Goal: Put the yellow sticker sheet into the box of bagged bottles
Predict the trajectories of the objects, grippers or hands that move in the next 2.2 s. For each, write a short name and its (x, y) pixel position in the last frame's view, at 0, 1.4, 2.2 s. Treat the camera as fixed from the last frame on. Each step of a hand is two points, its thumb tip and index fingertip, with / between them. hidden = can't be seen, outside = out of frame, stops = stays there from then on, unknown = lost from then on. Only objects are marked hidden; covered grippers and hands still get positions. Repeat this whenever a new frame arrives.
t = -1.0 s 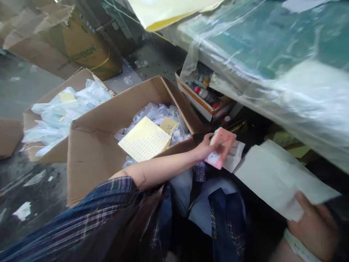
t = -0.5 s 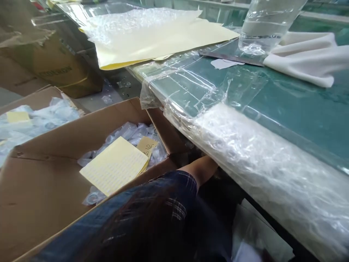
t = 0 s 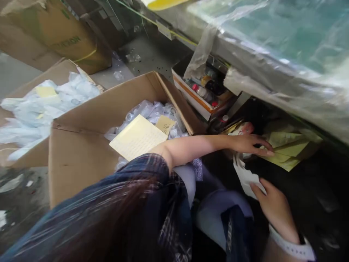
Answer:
white tissue sheet: (248, 178) (227, 157) (226, 162)
right hand: (252, 185)/(253, 189) (237, 160)/(236, 151) (235, 169)/(235, 164)

